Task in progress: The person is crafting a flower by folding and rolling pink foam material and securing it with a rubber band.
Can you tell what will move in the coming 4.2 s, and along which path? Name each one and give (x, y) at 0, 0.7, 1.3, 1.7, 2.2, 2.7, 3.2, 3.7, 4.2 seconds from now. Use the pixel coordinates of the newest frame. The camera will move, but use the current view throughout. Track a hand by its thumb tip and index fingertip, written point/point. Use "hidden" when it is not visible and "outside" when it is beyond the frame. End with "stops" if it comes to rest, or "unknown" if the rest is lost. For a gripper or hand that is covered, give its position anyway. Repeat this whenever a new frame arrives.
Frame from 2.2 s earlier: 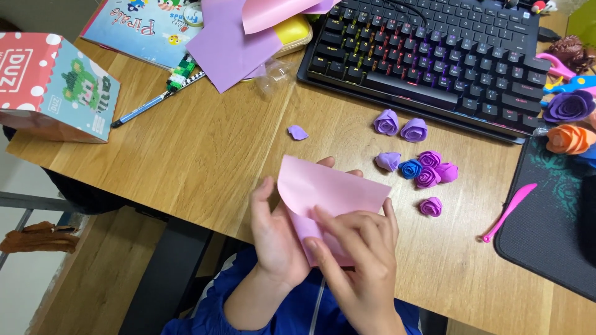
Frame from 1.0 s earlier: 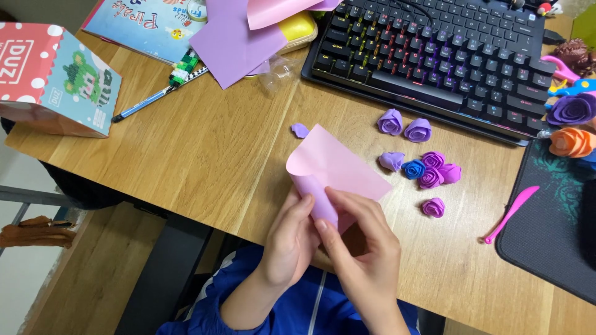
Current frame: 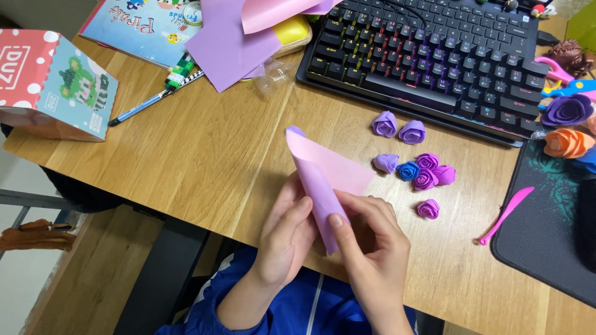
pink and lilac square paper sheet: (324, 184) (332, 191) (340, 202) (325, 194) (305, 183) (337, 231) (360, 207) (349, 197) (371, 196)
left hand: (310, 199)/(320, 167) (319, 204)/(338, 184) (333, 214)/(347, 192) (310, 192)/(324, 181) (301, 198)/(299, 169) (332, 248)/(334, 232) (338, 270)/(350, 235) (347, 263)/(342, 216) (339, 238)/(340, 204)
right hand: (334, 217)/(336, 195) (347, 209)/(344, 187) (350, 220)/(344, 200) (392, 236)/(366, 200) (352, 238)/(385, 222) (355, 235)/(349, 202) (351, 220)/(378, 202) (361, 220)/(358, 207) (377, 210)/(378, 211)

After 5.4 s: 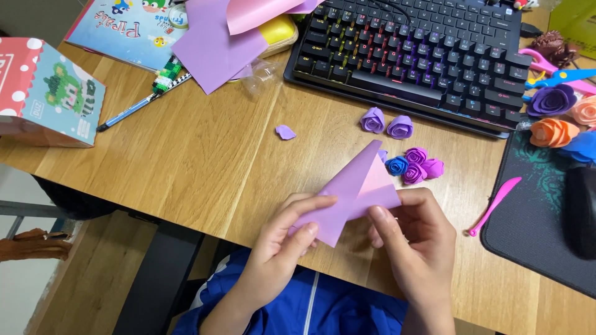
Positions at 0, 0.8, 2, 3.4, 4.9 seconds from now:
left hand: (314, 226)/(335, 203) (319, 229)/(322, 187) (316, 231)/(313, 204) (312, 219)/(307, 200) (309, 197)/(309, 182)
right hand: (375, 211)/(384, 209) (394, 225)/(389, 229) (334, 236)/(340, 223) (376, 253)/(401, 209) (423, 192)/(421, 173)

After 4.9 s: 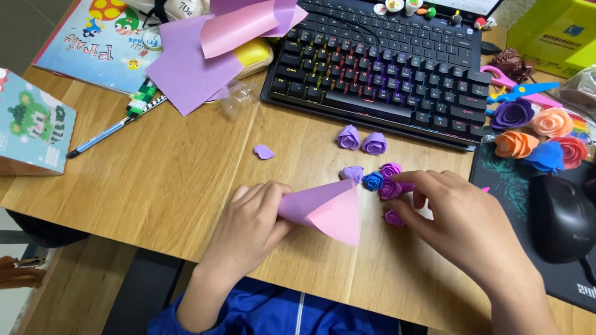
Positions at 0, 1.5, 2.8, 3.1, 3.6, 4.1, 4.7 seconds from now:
pink and lilac square paper sheet: (326, 210) (323, 198) (332, 210) (328, 208) (333, 221) (331, 232) (344, 245)
magenta foam rose: (389, 189) (389, 189) (400, 191) (402, 194) (386, 208) (362, 222) (361, 242)
left hand: (287, 216)/(287, 201) (285, 213)/(288, 198) (291, 222)/(295, 205) (298, 220)/(298, 204) (297, 239)/(297, 225) (301, 248)/(299, 234) (309, 241)/(314, 224)
right hand: (397, 208)/(394, 189) (397, 200)/(391, 173) (385, 203)/(409, 190) (396, 205)/(405, 184) (384, 224)/(378, 196) (373, 239)/(367, 205) (361, 256)/(364, 239)

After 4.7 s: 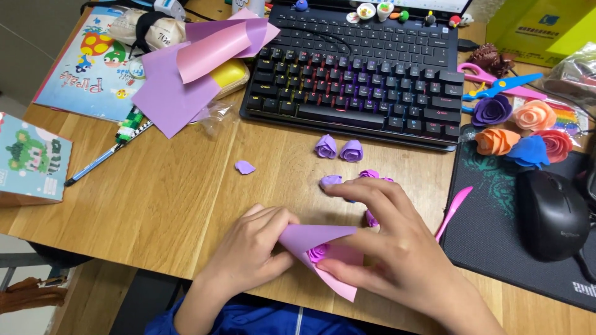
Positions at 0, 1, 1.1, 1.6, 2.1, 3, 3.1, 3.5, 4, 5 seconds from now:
pink and lilac square paper sheet: (321, 253) (315, 256) (315, 256) (307, 227) (272, 205) (275, 217) (271, 217) (260, 220) (262, 222) (251, 224)
curled pink paper sheet: (213, 52) (213, 52) (213, 52) (213, 52) (213, 52) (213, 52) (213, 52) (207, 54) (196, 48) (301, 267)
magenta foam rose: (319, 252) (304, 244) (304, 242) (291, 224) (283, 216) (418, 169) stops
left hand: (287, 251)/(291, 234) (283, 240)/(288, 225) (283, 240)/(287, 225) (280, 247)/(273, 206) (275, 251)/(252, 207) (248, 239)/(239, 202) (249, 241)/(239, 201) (241, 241)/(226, 193) (238, 241)/(238, 208) (244, 262)/(258, 243)
right hand: (321, 265)/(325, 249) (336, 266)/(322, 252) (340, 267)/(319, 246) (367, 227)/(354, 224) (334, 241)/(328, 227) (420, 186)/(438, 152) (403, 180)/(421, 141) (223, 84)/(202, 65) (198, 42)/(202, 39) (305, 321)/(266, 276)

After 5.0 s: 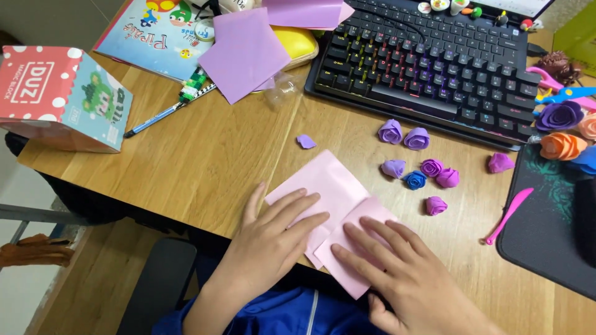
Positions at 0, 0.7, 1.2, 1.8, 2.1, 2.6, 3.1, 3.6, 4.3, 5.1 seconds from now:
pink and lilac square paper sheet: (319, 197) (314, 199) (314, 197) (314, 200) (316, 198) (314, 199) (317, 203) (322, 219) (319, 219) (310, 205)
curled pink paper sheet: (359, 247) (370, 222) (372, 218) (374, 218) (374, 217) (375, 221) (381, 226) (392, 241) (383, 238) (379, 225)
left hand: (308, 233)/(324, 217) (332, 242)/(326, 196) (330, 244)/(348, 190) (346, 247)/(353, 181) (349, 250)/(356, 178) (343, 252)/(354, 179) (324, 237)/(348, 176) (326, 243)/(323, 185) (341, 235)/(338, 185) (344, 232)/(353, 185)
right hand: (368, 298)/(333, 249) (372, 250)/(351, 231) (379, 256)/(349, 219) (353, 247)/(355, 208) (351, 250)/(353, 207) (372, 270)/(374, 226) (382, 274)/(385, 245) (374, 281)/(381, 240) (356, 282)/(363, 232) (346, 284)/(356, 221)

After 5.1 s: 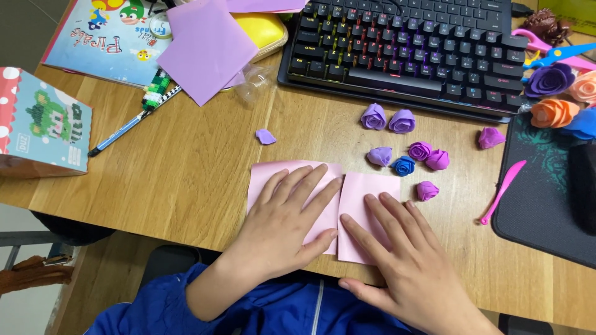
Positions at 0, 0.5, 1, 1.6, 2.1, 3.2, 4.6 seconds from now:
pink and lilac square paper sheet: (294, 207) (290, 204) (289, 203) (288, 204) (284, 203) (286, 202) (276, 187)
curled pink paper sheet: (369, 219) (364, 225) (367, 215) (362, 217) (350, 212) (336, 212) (328, 201)
small roll of clear tape: (161, 26) (161, 26) (161, 26) (161, 26) (161, 26) (161, 26) (201, 223)
left hand: (333, 230)/(338, 180) (329, 236)/(335, 182) (327, 237)/(330, 173) (326, 240)/(329, 174) (315, 229)/(330, 175) (327, 238)/(326, 180) (304, 200)/(312, 174)
right hand: (340, 284)/(344, 219) (335, 281)/(342, 222) (351, 250)/(342, 212) (353, 251)/(340, 211) (325, 268)/(323, 196) (337, 221)/(320, 177) (219, 232)/(215, 232)

